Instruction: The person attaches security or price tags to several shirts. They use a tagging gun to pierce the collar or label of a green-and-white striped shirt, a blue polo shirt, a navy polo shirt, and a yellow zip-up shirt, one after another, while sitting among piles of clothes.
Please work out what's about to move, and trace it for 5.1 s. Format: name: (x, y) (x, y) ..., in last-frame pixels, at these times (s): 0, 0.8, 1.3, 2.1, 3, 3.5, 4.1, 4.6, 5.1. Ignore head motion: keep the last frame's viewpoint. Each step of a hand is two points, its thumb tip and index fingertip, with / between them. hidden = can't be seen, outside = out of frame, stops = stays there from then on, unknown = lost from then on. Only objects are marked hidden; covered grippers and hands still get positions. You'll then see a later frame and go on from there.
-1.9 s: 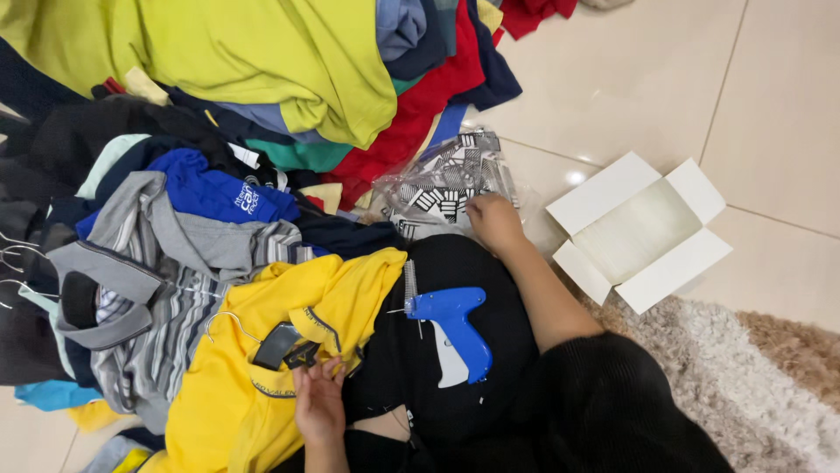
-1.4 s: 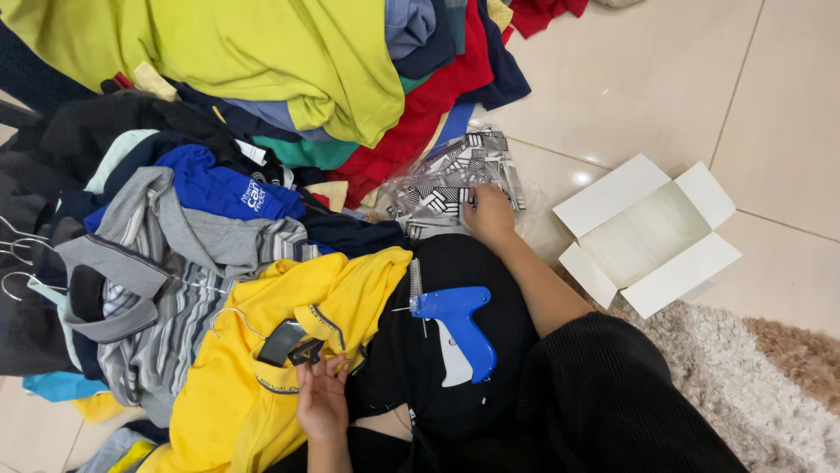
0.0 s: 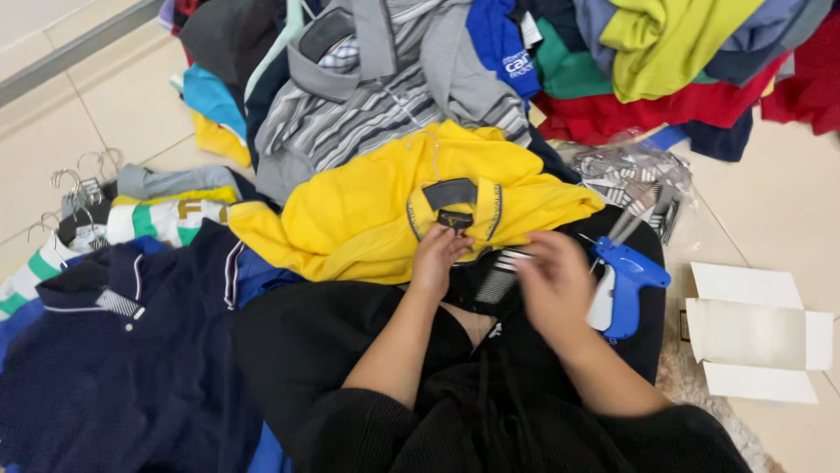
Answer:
yellow zip-up polo shirt on hanger: (413, 204) (397, 209) (398, 207) (388, 203) stops
blue tagging gun: (625, 280) (621, 284) (557, 257) (522, 238) (511, 243) (509, 243) (512, 263) stops
black-and-white striped tag: (500, 276) (457, 237) (457, 239) (458, 238) (445, 222) (452, 225) (469, 237) (461, 243) (464, 248)
left hand: (452, 230)/(454, 227) (460, 234)/(457, 231) (458, 234)/(456, 226) (459, 243)/(454, 239) (453, 224)/(454, 228) (454, 230)/(456, 228) (476, 240)/(477, 236) (447, 230)/(445, 222) (448, 224)/(451, 219)
right hand: (527, 258)/(536, 233) (617, 283)/(634, 305) (520, 277)/(537, 255) (495, 247)/(510, 238) (483, 253)/(497, 238) (485, 256)/(497, 246) (484, 262)/(476, 253) (493, 258)/(469, 253) (499, 262)/(471, 248)

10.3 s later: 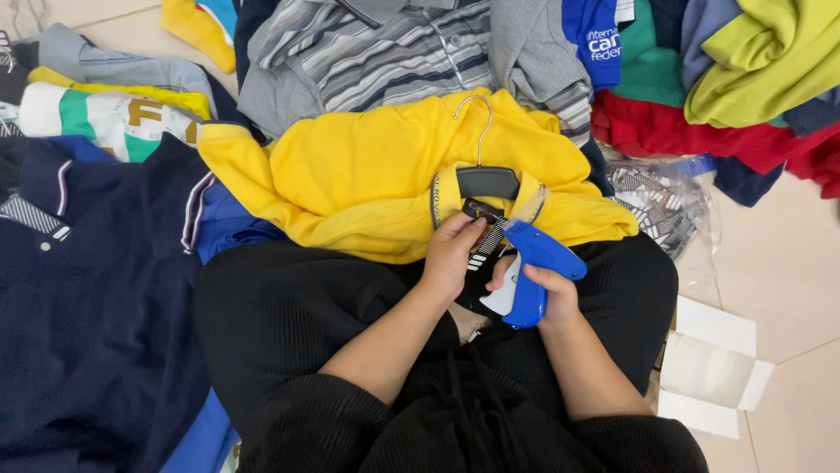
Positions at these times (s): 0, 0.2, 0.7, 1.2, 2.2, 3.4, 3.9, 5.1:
yellow zip-up polo shirt on hanger: (413, 177) (411, 177) (411, 179) (411, 179) (412, 179) (413, 182) (413, 180) (432, 197)
blue tagging gun: (533, 267) (535, 267) (531, 266) (530, 263) (534, 259) (545, 263) (543, 260) (655, 339)
left hand: (484, 220)/(485, 207) (483, 220)/(484, 207) (484, 222)/(486, 206) (479, 226)/(483, 212) (477, 230)/(489, 227) (470, 220)/(494, 235) (496, 233)/(502, 223) (424, 229)/(409, 203)
right hand: (530, 268)/(495, 250) (531, 268)/(496, 253) (528, 266)/(492, 258) (526, 259)/(494, 270) (531, 250)/(500, 271) (536, 261)/(521, 267) (536, 260)/(515, 264) (659, 328)/(696, 329)

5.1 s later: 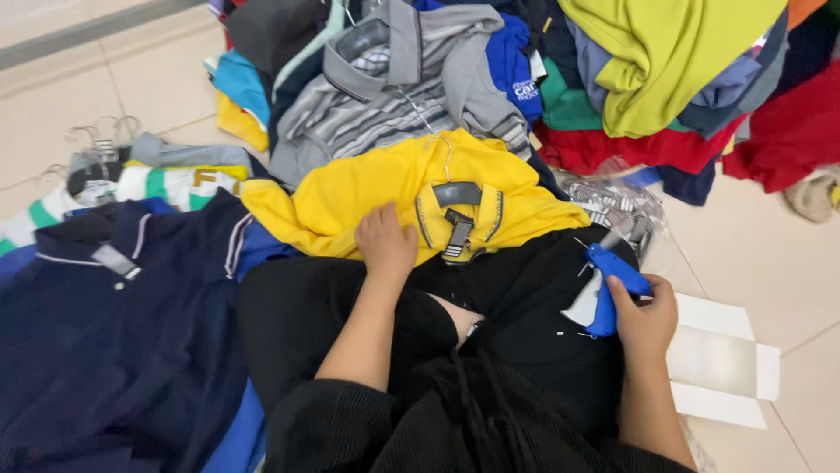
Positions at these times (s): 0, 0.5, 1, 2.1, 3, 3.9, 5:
yellow zip-up polo shirt on hanger: (413, 200) (430, 211) (407, 158) (446, 162) (422, 211) (241, 261) (167, 334)
black-and-white striped tag: (458, 239) (452, 229) (430, 153) (505, 178) (484, 167) (166, 174) (134, 232)
left hand: (411, 226)/(397, 206) (352, 215)/(361, 205) (328, 228)/(260, 208) (429, 231)/(383, 204) (326, 297)/(308, 282) outside (216, 285)/(206, 272)
right hand: (612, 280)/(644, 278) (547, 216)/(565, 185) (555, 203)/(567, 180) (645, 240)/(654, 215) (586, 206)/(590, 196) (276, 170)/(274, 147) (350, 245)/(349, 231)

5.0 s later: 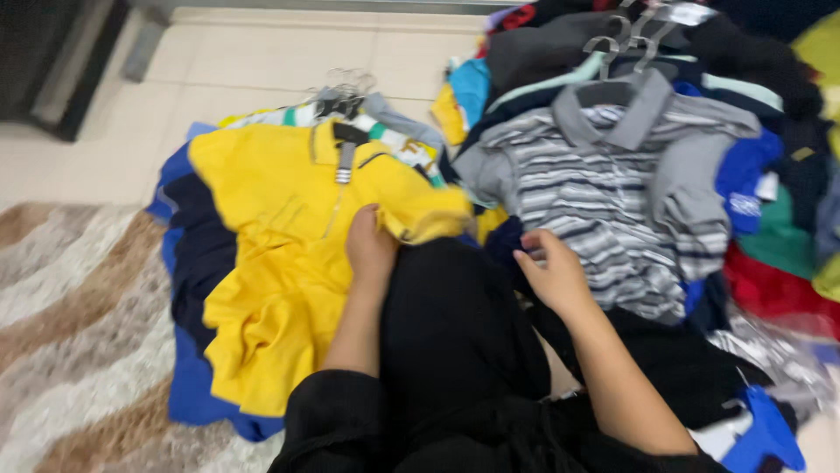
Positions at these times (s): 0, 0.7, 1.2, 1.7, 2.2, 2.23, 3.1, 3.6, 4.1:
grey striped polo shirt on hanger: (610, 197) (658, 191) (664, 217) (641, 221) (607, 211) (606, 207) (612, 183) (658, 246) (739, 276)
mint green polo shirt on hanger: (630, 72) (630, 72) (643, 80) (636, 95) (625, 92) (623, 91) (612, 108) (680, 192) (625, 203)
royal blue shirt with white lettering: (743, 177) (743, 177) (775, 195) (761, 208) (746, 211) (745, 211) (746, 230) (749, 351) (763, 345)
dark navy shirt on hanger: (532, 108) (532, 108) (533, 120) (531, 133) (522, 130) (521, 130) (518, 130) hidden hidden
left hand: (390, 231)/(389, 219) (545, 237)/(548, 225) (534, 221)/(509, 212) (540, 233)/(502, 213) (542, 238)/(495, 227) (544, 238)/(496, 225) (537, 212)/(523, 181) (527, 260)/(515, 218) (601, 296)/(632, 272)
right hand: (519, 255)/(522, 243) (546, 283)/(594, 236) (579, 312)/(575, 300) (584, 288)/(597, 273) (656, 185)/(703, 163) (654, 178)/(701, 153) (660, 174)/(675, 165) (714, 289)/(730, 260) outside

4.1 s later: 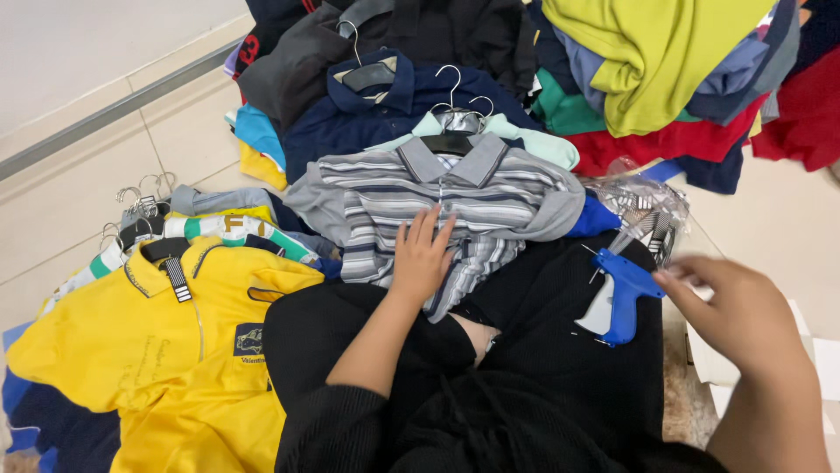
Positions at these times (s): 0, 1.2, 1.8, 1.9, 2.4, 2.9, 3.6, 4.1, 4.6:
grey striped polo shirt on hanger: (440, 217) (450, 250) (445, 247) (443, 248) (443, 248) (445, 250) (443, 253) (446, 251) (449, 250)
left hand: (447, 252)/(452, 220) (463, 246)/(453, 242) (447, 244)/(451, 241) (432, 230)/(435, 228) (436, 218)/(431, 216) (437, 236)/(434, 234) (442, 255)/(443, 245) (452, 252)/(451, 245) (453, 251)/(453, 241)
right hand: (658, 277)/(665, 273) (609, 310)/(624, 322) (607, 306)/(625, 325) (607, 305)/(625, 327) (608, 305)/(622, 322) (605, 304)/(623, 325) (519, 278)/(524, 270) (457, 238)/(454, 229) (462, 232)/(460, 232)

